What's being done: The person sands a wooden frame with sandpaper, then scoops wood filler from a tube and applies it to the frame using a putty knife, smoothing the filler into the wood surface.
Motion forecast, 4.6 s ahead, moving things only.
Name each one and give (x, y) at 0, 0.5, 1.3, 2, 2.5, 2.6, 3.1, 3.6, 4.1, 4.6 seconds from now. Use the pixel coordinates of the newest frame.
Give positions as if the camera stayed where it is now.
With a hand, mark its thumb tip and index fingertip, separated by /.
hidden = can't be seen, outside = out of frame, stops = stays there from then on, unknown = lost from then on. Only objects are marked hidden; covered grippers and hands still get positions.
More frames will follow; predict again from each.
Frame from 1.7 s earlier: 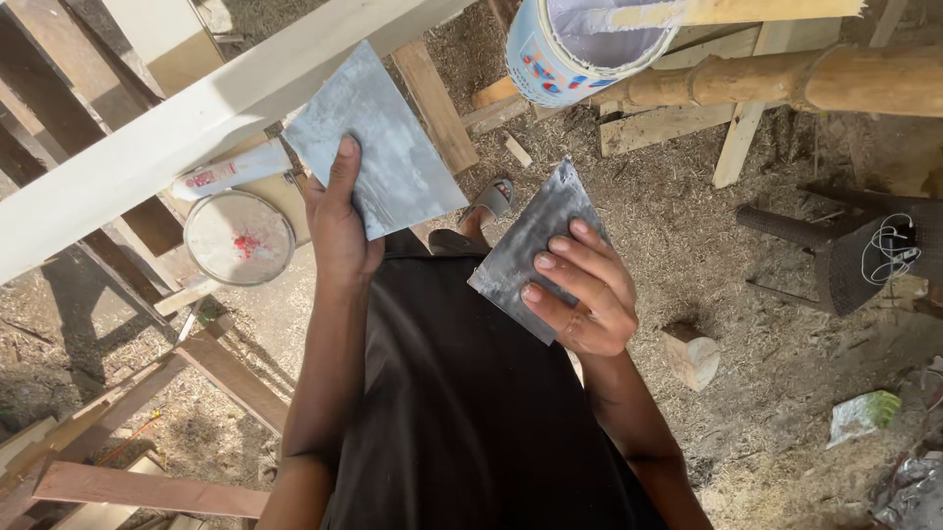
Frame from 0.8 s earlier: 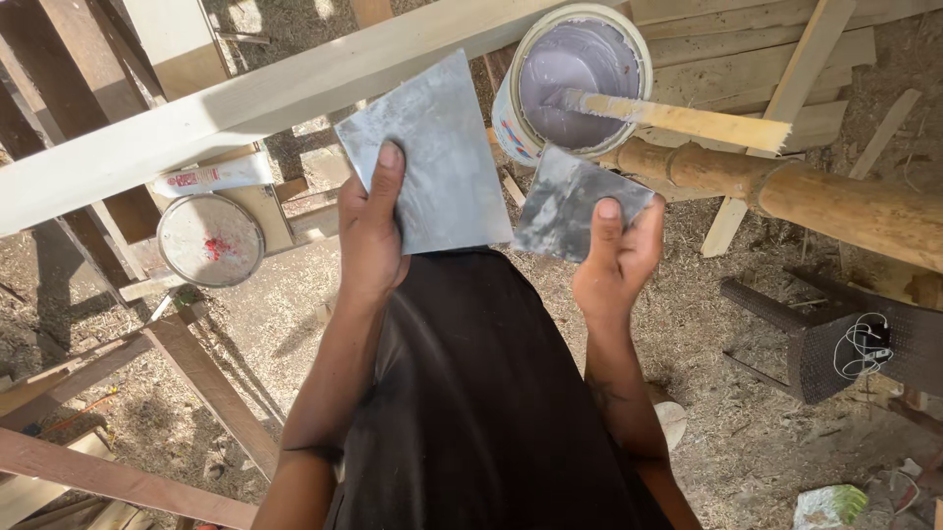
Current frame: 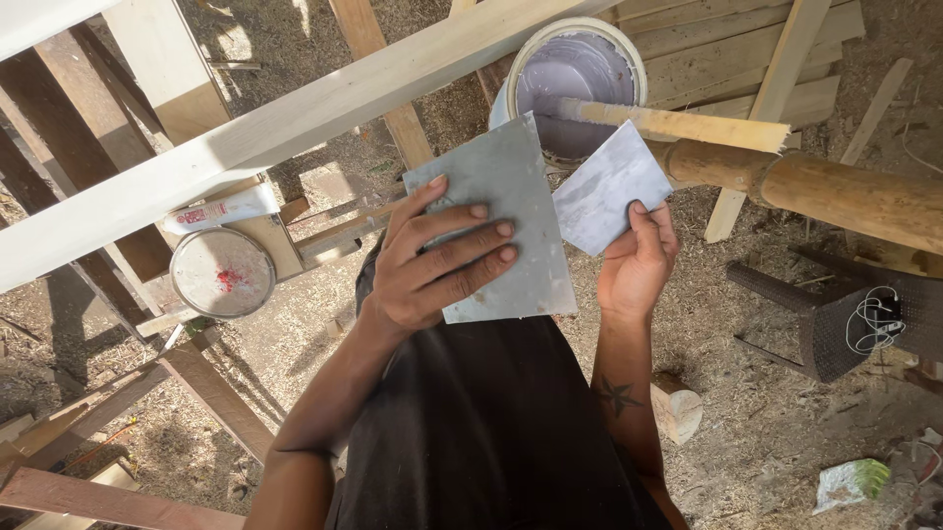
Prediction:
large metal scraper plate: (494, 221) (487, 223) (483, 203) (452, 149) (445, 153) (446, 168) (474, 201) (470, 201) (425, 190) (416, 148)
small metal scraper plate: (611, 188) (595, 214) (554, 228) (528, 204) (620, 164) (582, 171) (596, 187) (603, 204) (522, 150) (464, 95)
left hand: (504, 269)/(514, 251) (497, 270)/(510, 266) (391, 164)/(453, 138) (413, 160)/(431, 144) (400, 138)/(434, 135) (420, 149)/(439, 146) (479, 231)/(477, 207) (463, 218)/(456, 192) (401, 148)/(432, 156) (377, 129)/(398, 129)
right hand: (640, 207)/(638, 183) (623, 221)/(618, 191) (559, 232)/(569, 190) (514, 214)/(487, 215) (623, 184)/(650, 144) (608, 185)/(616, 144) (618, 190)/(609, 168) (627, 206)/(620, 184) (528, 182)/(533, 160) (671, 147)/(694, 146)

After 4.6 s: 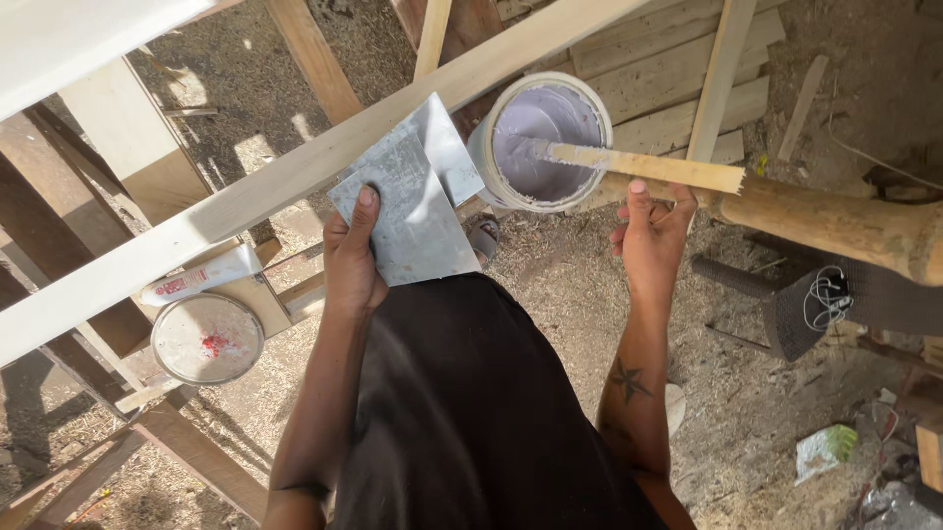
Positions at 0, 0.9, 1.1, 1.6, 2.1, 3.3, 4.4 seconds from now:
large metal scraper plate: (404, 206) (423, 195) (442, 182) (460, 145) (497, 132) (474, 139) (497, 127)
small metal scraper plate: (445, 153) (439, 121) (461, 111) (488, 88) (535, 75) (487, 77) (518, 69)
flat wooden stirring stick: (634, 163) (705, 178) (738, 196) (785, 212) (738, 231) (786, 290) (703, 274)
left hand: (365, 194)/(384, 189) (382, 181)/(399, 161) (400, 164)/(423, 151) (419, 125)/(442, 114) (454, 104)/(483, 105) (432, 118)/(458, 115) (450, 116)/(477, 105)
right hand: (639, 180)/(659, 175) (751, 171)/(705, 160) (803, 204)/(749, 184) (881, 242)/(824, 205) (804, 261)/(766, 219) (857, 332)/(826, 279) (713, 283)/(705, 260)

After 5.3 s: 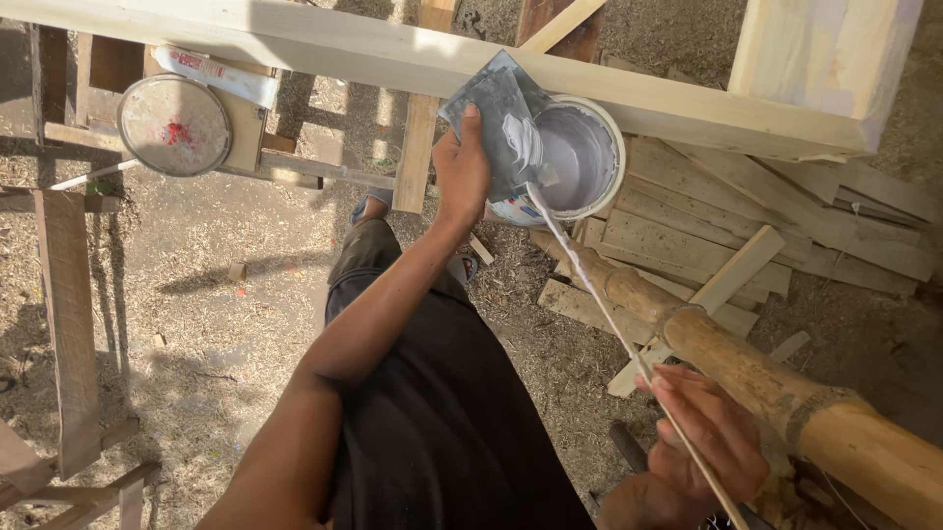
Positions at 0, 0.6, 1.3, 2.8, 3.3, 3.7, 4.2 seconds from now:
large metal scraper plate: (494, 132) (359, 188) (177, 171) (13, 253) (27, 203) outside outside
small metal scraper plate: (526, 88) (397, 127) (210, 97) (220, 150) (25, 129) outside outside
flat wooden stirring stick: (634, 353) (598, 222) (491, 211) stops
left hand: (468, 109)/(491, 136) (318, 151)/(354, 155) (138, 129)/(180, 135) outside outside/(20, 213) outside outside
right hand: (664, 407)/(662, 372) (596, 214)/(589, 226) (229, 95)/(237, 88) (199, 131)/(217, 115) (31, 133)/(11, 119) outside outside

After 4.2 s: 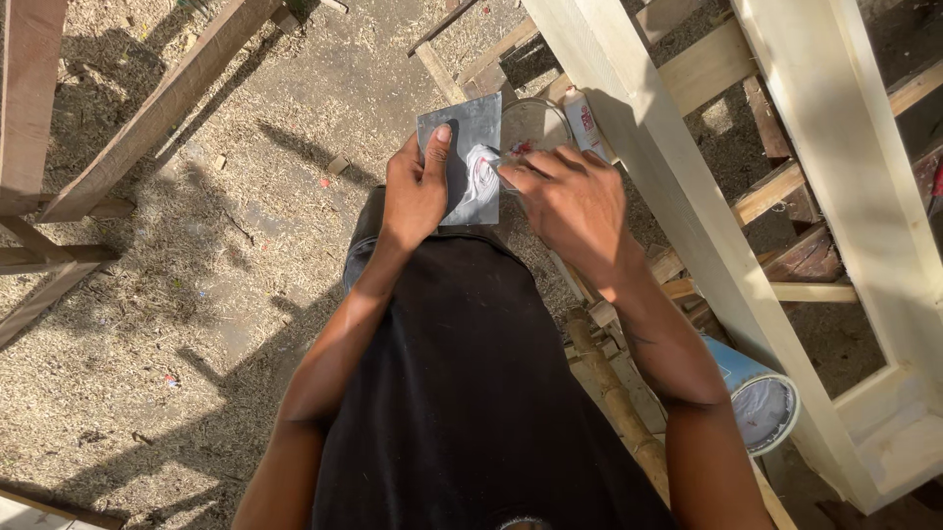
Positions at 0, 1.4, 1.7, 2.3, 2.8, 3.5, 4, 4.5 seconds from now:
large metal scraper plate: (463, 159) outside outside outside hidden hidden outside hidden
small metal scraper plate: (513, 162) outside outside outside hidden hidden hidden hidden
left hand: (445, 132)/(456, 148) outside outside outside unknown
right hand: (527, 191)/(499, 172) outside outside outside unknown

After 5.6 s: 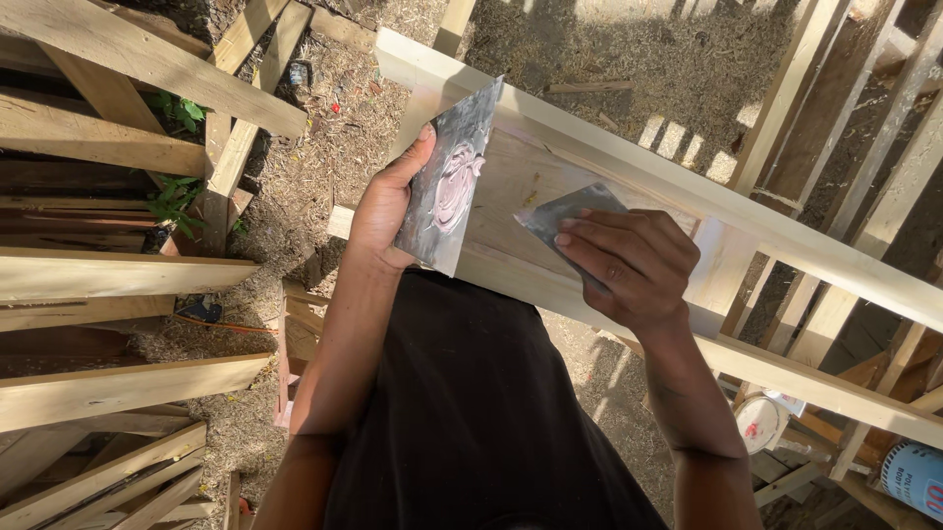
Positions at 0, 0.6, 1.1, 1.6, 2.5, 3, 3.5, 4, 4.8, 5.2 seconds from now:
large metal scraper plate: (448, 177) (452, 234) (468, 175) (490, 193) (497, 117) (496, 138) (495, 164) (456, 130) (461, 153) (392, 153)
small metal scraper plate: (575, 230) (545, 222) (576, 164) (543, 207) (619, 221) (568, 207) (597, 157) (609, 184) (569, 204) (544, 215)
left hand: (426, 136)/(463, 140) (436, 160)/(471, 167) (465, 119)/(466, 121) (505, 145)/(494, 151) (468, 75)/(477, 71) (446, 121)/(477, 101) (458, 113)/(483, 113) (412, 90)/(434, 90) (436, 113)/(451, 125) (354, 118)/(369, 113)
right hand: (565, 240)/(565, 240) (548, 200)/(555, 184) (569, 153)/(578, 138) (538, 193)/(545, 188) (608, 226)/(619, 218) (552, 236)/(539, 228) (610, 163)/(617, 140) (613, 191)/(616, 178) (560, 217)/(544, 220) (545, 210)/(550, 198)

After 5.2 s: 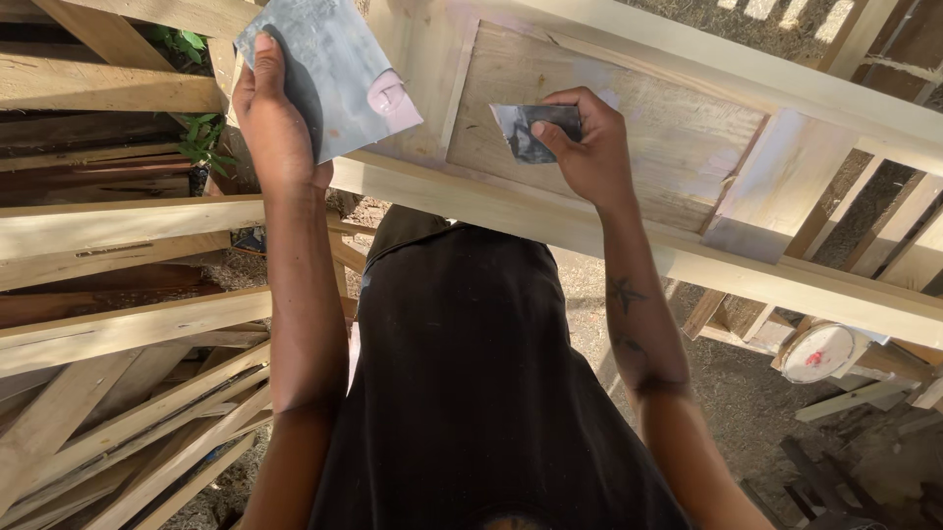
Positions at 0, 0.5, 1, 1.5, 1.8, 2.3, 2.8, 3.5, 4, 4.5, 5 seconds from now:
large metal scraper plate: (327, 77) (331, 142) (337, 132) (333, 132) (347, 119) (360, 97) (350, 64) (224, 114) (244, 135) (270, 142) (270, 128)
small metal scraper plate: (535, 131) (491, 150) (483, 152) (514, 132) (495, 126) (507, 137) (478, 187) (501, 106) (484, 109) (471, 100) (530, 120)
left hand: (259, 39)/(289, 26) (279, 125)/(308, 116) (285, 115)/(317, 106) (280, 116)/(306, 114) (272, 114)/(315, 86) (266, 99)/(319, 54) (269, 75)/(313, 34) (143, 150)/(170, 112) (174, 166)/(200, 129) (200, 165)/(224, 130) (192, 147)/(223, 113)
right hand: (535, 124)/(541, 107) (491, 133)/(493, 117) (481, 133)/(481, 131) (505, 113)/(507, 103) (504, 140)/(508, 118) (502, 164)/(485, 163) (461, 242)/(437, 238) (507, 91)/(510, 89) (487, 94)/(486, 100) (462, 101)/(459, 102) (530, 118)/(529, 119)

